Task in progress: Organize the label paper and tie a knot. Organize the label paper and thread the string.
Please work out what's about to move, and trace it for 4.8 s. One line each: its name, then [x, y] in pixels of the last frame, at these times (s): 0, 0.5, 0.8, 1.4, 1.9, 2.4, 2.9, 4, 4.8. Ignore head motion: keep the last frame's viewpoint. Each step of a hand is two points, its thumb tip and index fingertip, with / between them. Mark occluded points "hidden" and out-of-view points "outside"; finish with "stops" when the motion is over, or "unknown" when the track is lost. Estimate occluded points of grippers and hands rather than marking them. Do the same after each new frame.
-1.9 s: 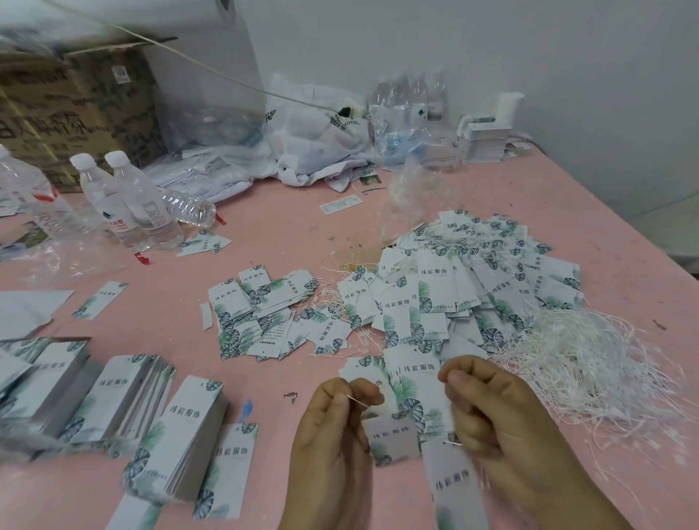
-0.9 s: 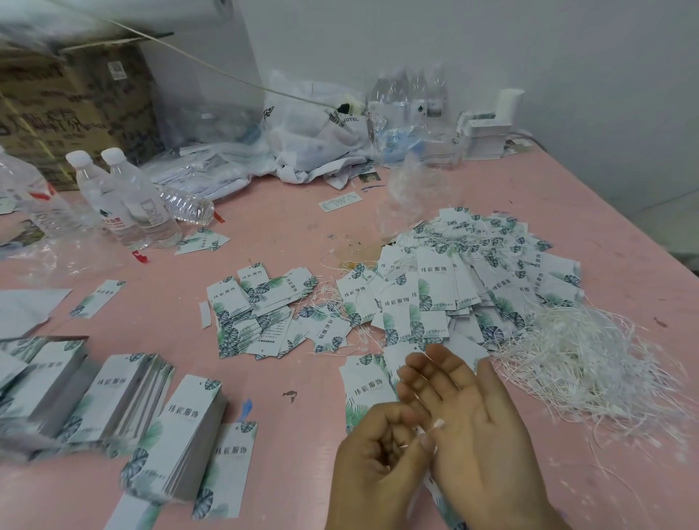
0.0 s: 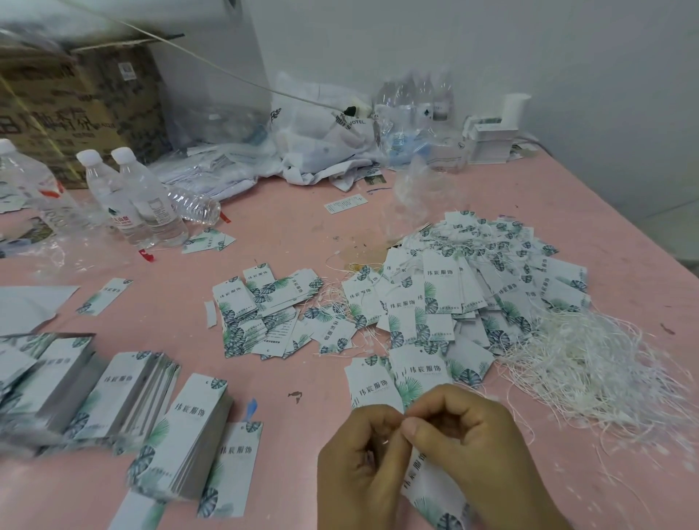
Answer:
pair of white leaf-print tags: [433, 486] [433, 422] [423, 422] [426, 477] [423, 479] [414, 473] [419, 479] [393, 461] [421, 437]
white tag string: [456, 399] [470, 377] [465, 367] [426, 429] [401, 421] [402, 423] [401, 431] [365, 429] [358, 395]
left hand: [411, 435]/[406, 432] [383, 415]/[367, 378] [376, 421]/[365, 392] [388, 433]/[373, 412] [400, 437]/[396, 421] [410, 437]/[402, 424] [409, 438]/[404, 429] [367, 402]/[363, 414] [365, 394]/[365, 402]
right hand: [397, 432]/[401, 425] [489, 372]/[479, 377] [495, 357]/[489, 363] [440, 376]/[448, 386] [411, 422]/[402, 400] [409, 426]/[403, 403] [408, 426]/[405, 407] [378, 480]/[366, 395] [408, 431]/[394, 398]

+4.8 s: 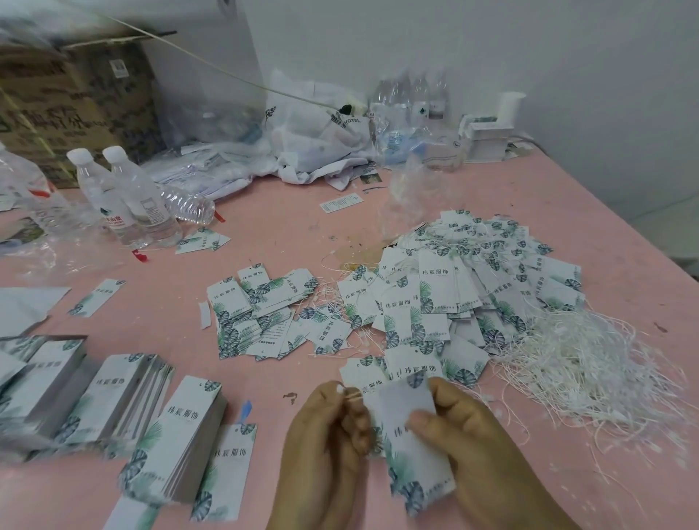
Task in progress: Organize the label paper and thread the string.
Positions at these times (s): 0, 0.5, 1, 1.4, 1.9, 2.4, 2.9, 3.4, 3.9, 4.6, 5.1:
pair of white leaf-print tags: [413, 443] [443, 417] [463, 266] [445, 307] stops
pair of white leaf-print tags: hidden hidden [421, 390] [421, 390] [423, 386] [444, 363] [375, 439] [325, 418] [304, 415] [330, 416] [353, 434]
loose stack of leaf-print tags: [413, 376] [413, 376] [413, 376] [413, 376] [413, 376] [413, 376] [413, 376] [427, 397] [423, 387] [443, 393] [432, 396]
left hand: [360, 395]/[359, 404] [415, 440]/[409, 434] [411, 440]/[421, 440] [405, 437]/[415, 436] [400, 436]/[413, 431] [399, 432]/[402, 417] [388, 423]/[392, 399] [295, 383]/[324, 358] [267, 379]/[301, 354] [305, 383]/[345, 367] [338, 394]/[357, 371]
right hand: [403, 433]/[389, 399] [416, 402]/[410, 377] [478, 246]/[473, 249] [457, 339]/[459, 330] [421, 397]/[447, 399] [453, 367]/[477, 394] [397, 422]/[400, 444] [430, 384]/[444, 359] [376, 457]/[371, 426] [418, 414]/[396, 385] [432, 408]/[414, 370]

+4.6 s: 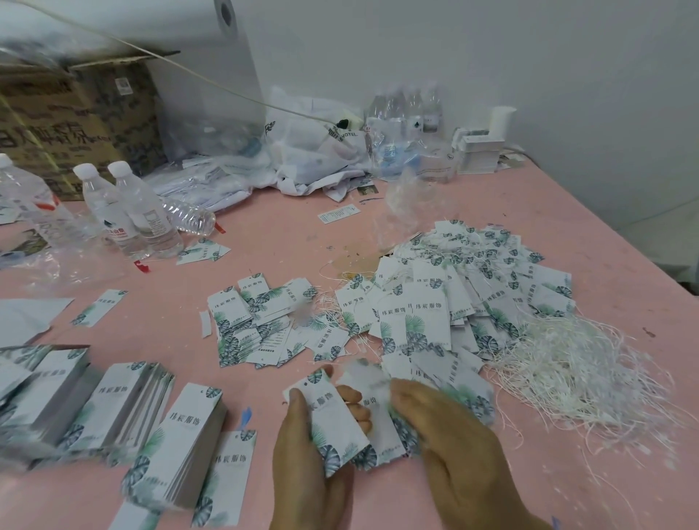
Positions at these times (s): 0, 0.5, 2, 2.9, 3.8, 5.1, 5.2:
pair of white leaf-print tags: [328, 421] [350, 437] [413, 467] [350, 441] [367, 440] [429, 470] [423, 475]
loose stack of leaf-print tags: [431, 391] [423, 396] [433, 378] [419, 395] [370, 395] stops
left hand: [304, 389]/[343, 373] [336, 399]/[354, 377] [429, 436]/[446, 405] [344, 400]/[370, 407] [367, 409]/[385, 391] [435, 441]/[426, 408] [437, 445]/[428, 419]
right hand: [412, 416]/[391, 388] [426, 412]/[408, 375] [428, 401]/[437, 372] [422, 380]/[420, 380] [480, 429]/[481, 426] [457, 409]/[438, 394] [453, 407]/[436, 398]

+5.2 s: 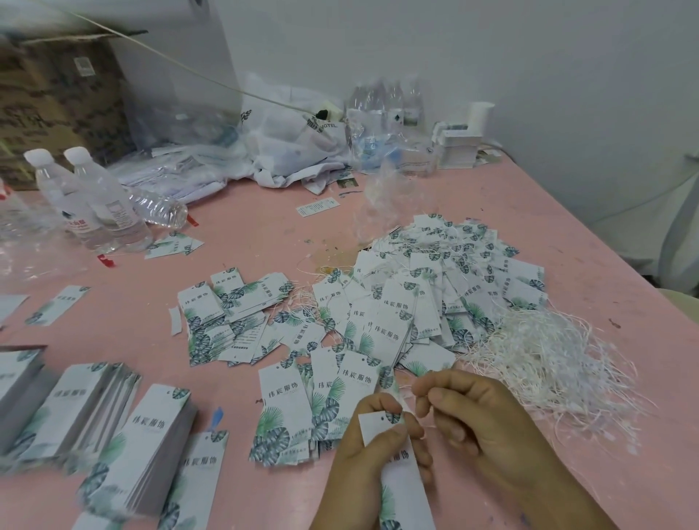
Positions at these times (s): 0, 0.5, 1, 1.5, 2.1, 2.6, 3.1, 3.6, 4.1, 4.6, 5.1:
pair of white leaf-print tags: [395, 472] [396, 475] [390, 476] [394, 475] [393, 479] [399, 473] [389, 453] [392, 455] [393, 458] [394, 456] [386, 458]
white tag string: [408, 393] [408, 409] [409, 419] [396, 420] [400, 426] [423, 395] hidden hidden hidden hidden hidden
left hand: [411, 440]/[403, 414] [424, 441]/[414, 424] [404, 425]/[407, 427] [389, 411]/[399, 426] [396, 418]/[400, 427] [387, 432]/[403, 401] [406, 423]/[393, 397] [391, 441]/[399, 409] [398, 429]/[391, 416] [389, 423]/[382, 414] [382, 435]/[373, 407]
right hand: [427, 402]/[410, 394] [415, 420]/[405, 404] [417, 408]/[410, 399] [432, 390]/[429, 369] [398, 417]/[390, 409] [428, 398]/[428, 406] [402, 419]/[395, 412] [405, 416]/[404, 415] [399, 431]/[396, 424] [439, 381]/[429, 382] [395, 420]/[392, 417]

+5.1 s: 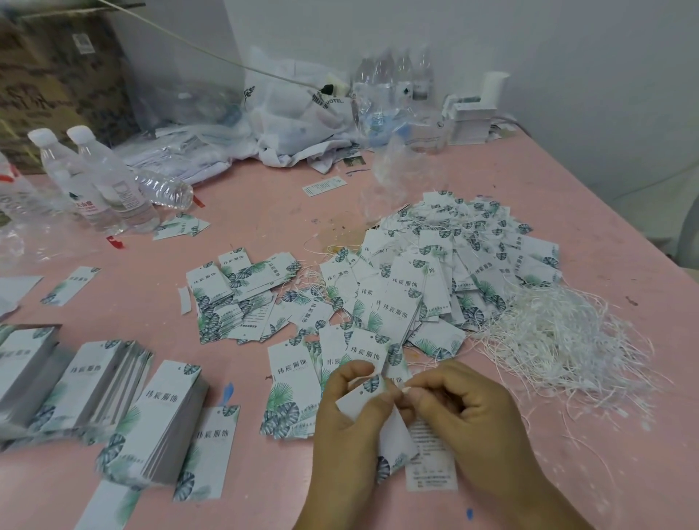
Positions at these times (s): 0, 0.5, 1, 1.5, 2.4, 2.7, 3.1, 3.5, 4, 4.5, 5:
pair of white leaf-print tags: [395, 432] [394, 416] [392, 410] [405, 423] [411, 454] [410, 461] [422, 472] [394, 408] [405, 410] [432, 415] [420, 432]
white tag string: hidden hidden hidden hidden [416, 397] [409, 397] [399, 396] [413, 366] [427, 386] [417, 372] [410, 378]
left hand: [391, 410]/[382, 382] [408, 401]/[405, 393] [408, 397]/[412, 392] [408, 422]/[420, 386] [412, 400]/[410, 404] [395, 396]/[404, 403] [373, 378]/[396, 391] [337, 336]/[353, 354] [368, 355]/[375, 365] [398, 373]/[404, 372] [396, 377]/[408, 380]
right hand: [405, 395]/[401, 391] [405, 396]/[401, 393] [403, 395]/[398, 399] [404, 400]/[409, 379] [412, 409]/[409, 399] [404, 420]/[400, 402] [418, 411]/[411, 401] [467, 373]/[453, 366] [477, 343]/[449, 336] [440, 375]/[427, 360] [420, 382]/[413, 366]

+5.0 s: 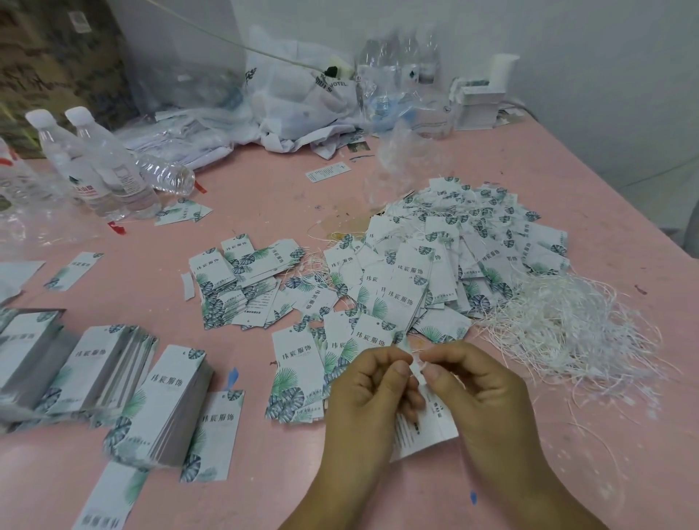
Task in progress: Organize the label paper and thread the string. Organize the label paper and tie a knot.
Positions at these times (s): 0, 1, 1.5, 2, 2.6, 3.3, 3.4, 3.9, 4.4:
pair of white leaf-print tags: [426, 417] [418, 403] [417, 401] [418, 412] [400, 411] [443, 363] [438, 364] [424, 358] [451, 254]
white tag string: [416, 364] [416, 365] [413, 366] [418, 375] [390, 369] [392, 361] [392, 360] [393, 357] hidden
left hand: [402, 363]/[415, 365] [416, 373]/[417, 362] [411, 376]/[414, 366] [415, 378]/[414, 352] [394, 374]/[389, 351] [400, 368]/[410, 357] [407, 375]/[418, 364] [402, 372]/[396, 358] [427, 390]/[432, 375]
right hand: [427, 368]/[420, 352] [422, 366]/[422, 351] [417, 373]/[414, 361] [424, 376]/[406, 361] [392, 426]/[374, 360] [438, 354]/[416, 332] [435, 354]/[416, 334] [420, 369]/[410, 333] [451, 253]/[445, 243]

